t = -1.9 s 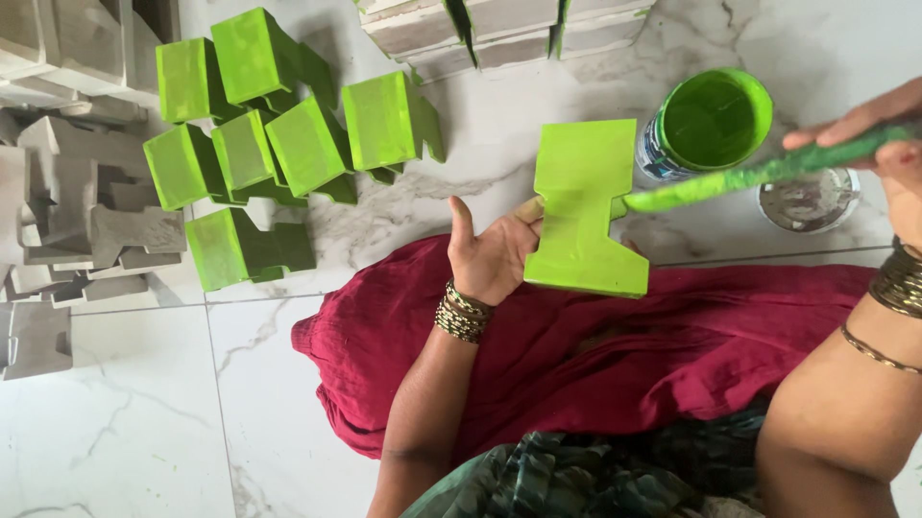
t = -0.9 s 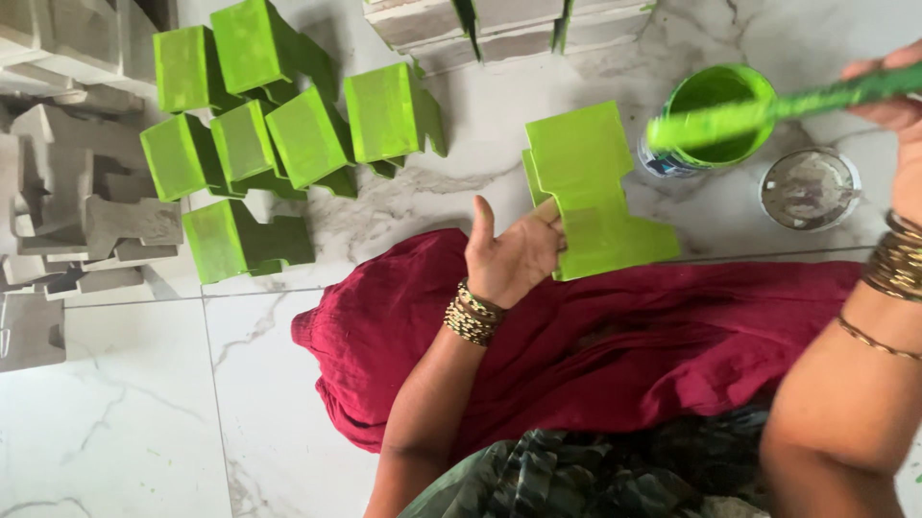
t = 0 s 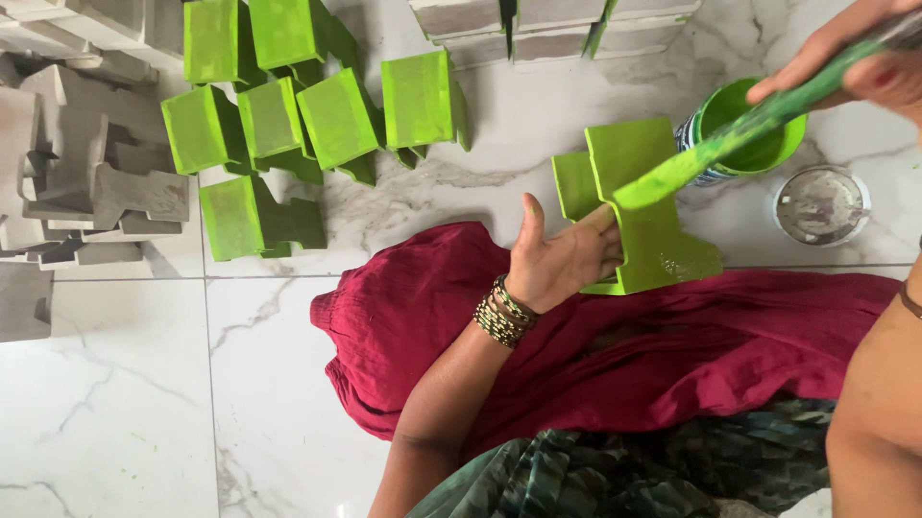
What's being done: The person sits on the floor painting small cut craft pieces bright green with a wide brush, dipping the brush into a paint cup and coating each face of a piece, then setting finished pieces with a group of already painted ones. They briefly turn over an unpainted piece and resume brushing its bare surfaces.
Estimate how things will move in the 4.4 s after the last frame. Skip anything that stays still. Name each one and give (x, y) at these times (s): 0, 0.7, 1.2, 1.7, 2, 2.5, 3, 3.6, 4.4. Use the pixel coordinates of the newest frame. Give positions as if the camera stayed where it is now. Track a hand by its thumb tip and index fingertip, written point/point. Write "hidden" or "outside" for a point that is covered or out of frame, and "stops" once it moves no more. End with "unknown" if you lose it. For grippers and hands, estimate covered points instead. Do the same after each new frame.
green stool-shaped craft piece: (638, 210) (650, 217) (629, 202) (607, 183) (603, 179) (591, 172) (577, 173) (578, 180) (586, 173)
wide green-stained paintbrush: (778, 109) (686, 62) (805, 134) (825, 165) (781, 195) (784, 210) (792, 241) (767, 264) (858, 182)
left hand: (520, 196)/(640, 202) (544, 207)/(657, 209) (506, 198)/(632, 193) (491, 202)/(611, 183) (487, 200)/(609, 181) (480, 198)/(599, 177) (453, 188)/(570, 180) (449, 184)/(551, 186) (458, 185)/(578, 179)
right hand: (855, 67)/(783, 85) (764, 56)/(731, 62) (903, 112)/(870, 106) (917, 167)/(866, 168) (884, 200)/(854, 180) (863, 204)/(852, 189) (870, 240)/(846, 239) (829, 269)/(809, 255) (916, 225)/(888, 205)

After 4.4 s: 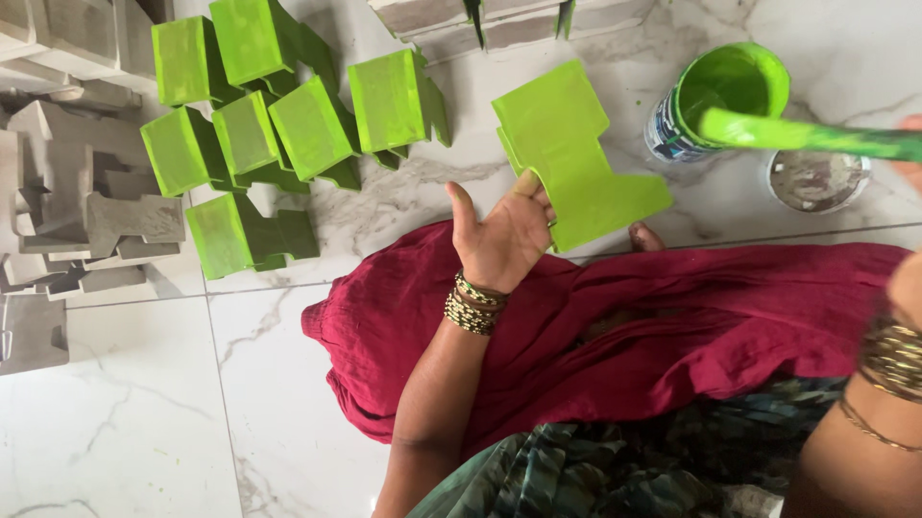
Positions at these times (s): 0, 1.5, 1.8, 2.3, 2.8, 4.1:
green stool-shaped craft piece: (569, 158) (547, 154) (543, 158) (543, 144) (578, 163) (583, 162)
wide green-stained paintbrush: (857, 141) (849, 86) (852, 87) (792, 185) (854, 152) (795, 181)
left hand: (441, 182)/(563, 166) (411, 178)/(540, 151) (411, 184)/(526, 154) (448, 232)/(540, 150) (406, 197)/(518, 148) (417, 206)/(541, 159)
right hand: (921, 181)/(891, 163) outside outside (891, 173)/(889, 142) outside (915, 189)/(872, 176)

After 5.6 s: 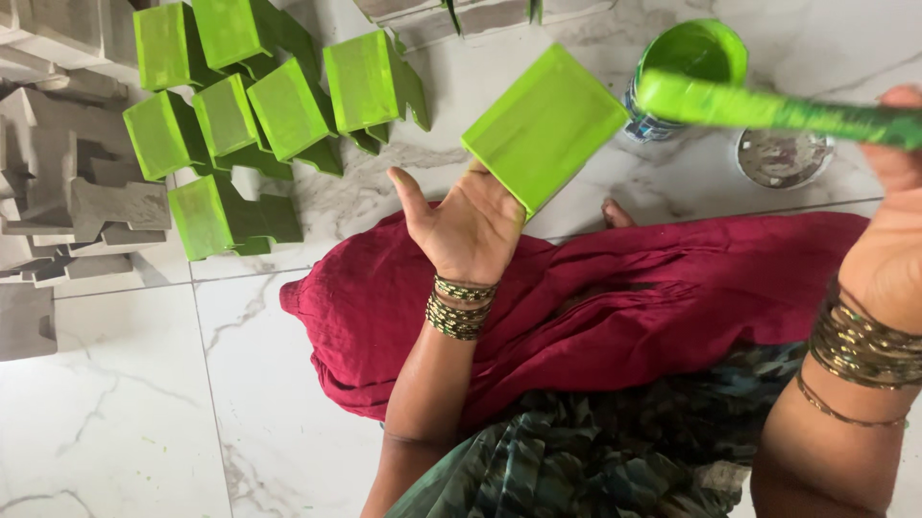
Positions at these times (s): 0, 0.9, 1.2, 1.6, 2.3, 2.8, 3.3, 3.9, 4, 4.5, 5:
green stool-shaped craft piece: (545, 129) (501, 113) (492, 106) (480, 88) (463, 74) (459, 70) (449, 68) (446, 68) (473, 74) (507, 158) (504, 252)
wide green-stained paintbrush: (821, 118) (757, 152) (795, 125) (746, 209) (694, 223) (694, 206) (739, 153) (675, 182) (703, 172) (793, 171) (795, 195)
left hand: (383, 171)/(491, 149) (351, 195)/(460, 125) (341, 192)/(455, 119) (338, 192)/(445, 111) (320, 183)/(428, 95) (320, 179)/(424, 84) (305, 174)/(402, 64) (293, 167)/(399, 92) (297, 163)/(411, 98) (314, 169)/(459, 168) (325, 201)/(468, 227)
right hand: outside (803, 158)/(855, 139) (902, 148)/(897, 134) (738, 190)/(780, 192) (702, 214)/(745, 215) (719, 215)/(753, 212) (788, 169)/(784, 175) (689, 179)/(708, 179) (725, 170)/(746, 171) outside (910, 162)/outside

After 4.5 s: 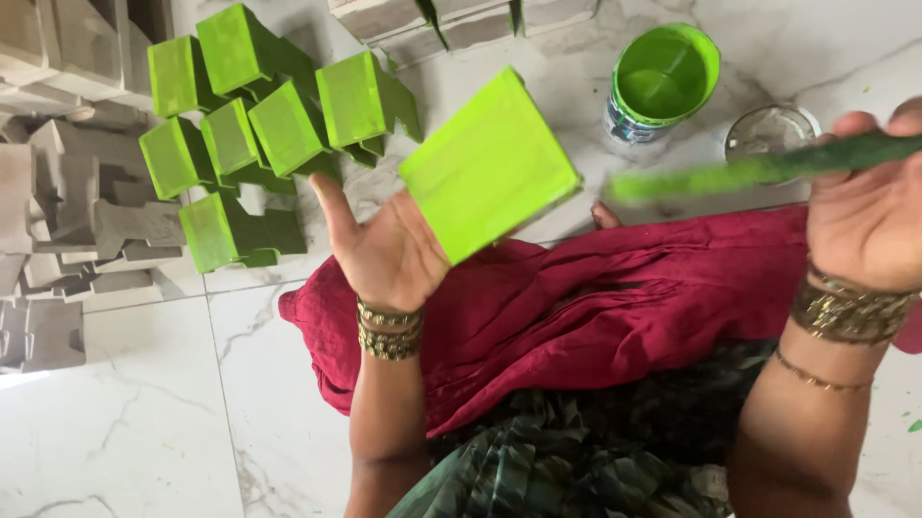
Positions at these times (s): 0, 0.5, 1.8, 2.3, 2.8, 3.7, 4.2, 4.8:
green stool-shaped craft piece: (488, 165) (491, 256) (453, 163) (458, 95) (460, 91) (469, 87) (482, 97) (520, 121)
wide green-stained paintbrush: (785, 167) (776, 190) (773, 65) (779, 53) (712, 107) (744, 171) (752, 137) (770, 132)
left hand: (307, 182)/(440, 176) (319, 213)/(452, 232) (286, 167)/(415, 155) (303, 143)/(407, 92) (321, 153)/(416, 78) (334, 156)/(438, 84) (358, 171)/(465, 99) (391, 171)/(504, 118)
right hand: outside/(920, 139) (890, 152)/outside (819, 55)/(858, 39) (840, 56)/(878, 37) (761, 106)/(815, 82) (770, 157)/(838, 159) (813, 166)/(868, 148) (874, 158)/(851, 144)

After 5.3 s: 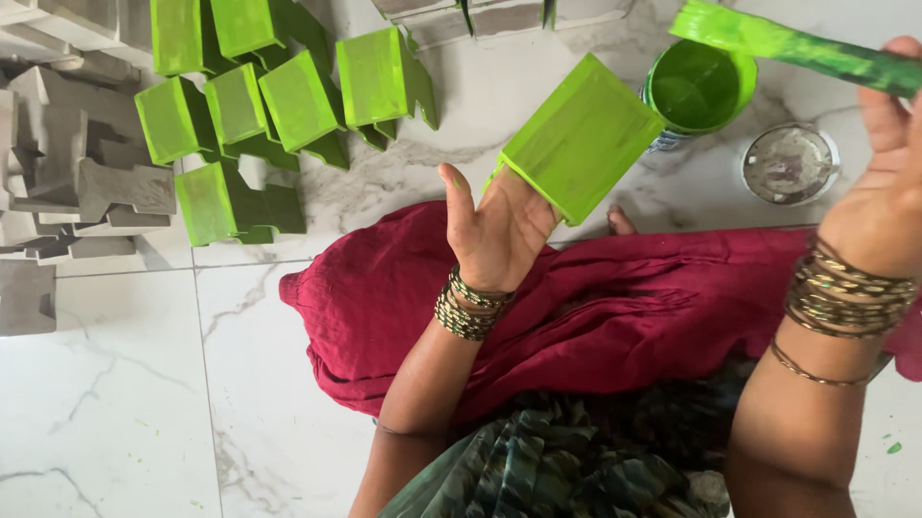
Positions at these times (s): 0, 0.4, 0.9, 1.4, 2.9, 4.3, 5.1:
green stool-shaped craft piece: (582, 138) (582, 138) (583, 157) (573, 136) (528, 113) (482, 73) (485, 155)
wide green-stained paintbrush: (828, 56) (758, 133) hidden hidden (761, 297) (731, 306) (750, 148)
left hand: (433, 168)/(549, 128) (445, 146)/(559, 125) (441, 155)/(556, 138) (430, 171)/(548, 123) (388, 170)/(515, 101) (334, 167)/(441, 69) (325, 178)/(444, 131)
right hand: outside/(905, 70) (849, 127)/(852, 113) unknown

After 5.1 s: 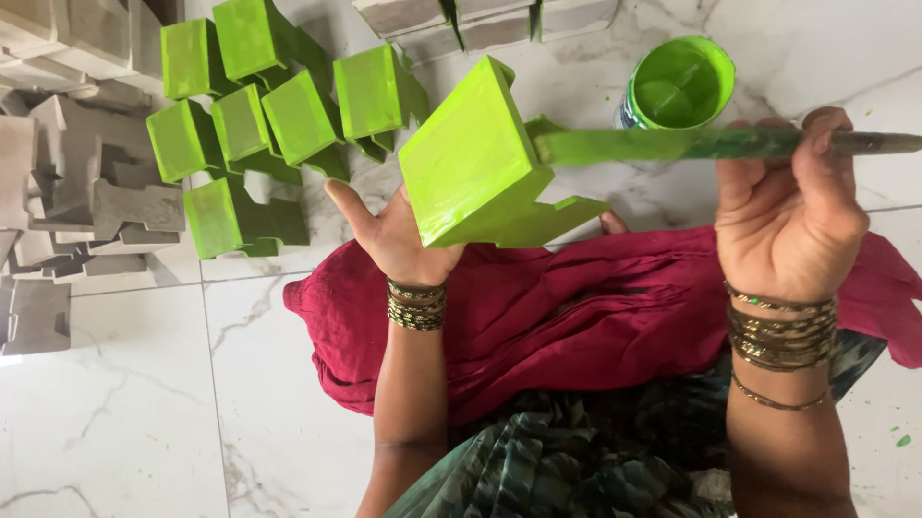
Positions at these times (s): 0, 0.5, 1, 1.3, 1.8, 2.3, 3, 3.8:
green stool-shaped craft piece: (478, 161) (468, 163) (453, 179) (475, 212) (474, 210) (462, 209) (497, 146) (510, 138)
wide green-stained paintbrush: (735, 144) (747, 199) (780, 200) (743, 170) (766, 157) (764, 183) (787, 144) (828, 131)
left hand: (326, 189)/(438, 140) (325, 185)/(432, 131) (325, 189)/(429, 148) (346, 195)/(452, 172) (341, 192)/(447, 173) (332, 191)/(435, 171) (351, 170)/(463, 130) (365, 155)/(484, 146)
right hand: (809, 154)/(811, 165) (813, 201)/(850, 196) (850, 215)/(867, 205) (850, 176)/(850, 173) (817, 160)/(862, 151) (805, 188)/(858, 188) (827, 149)/(870, 142) (894, 144)/(886, 146)

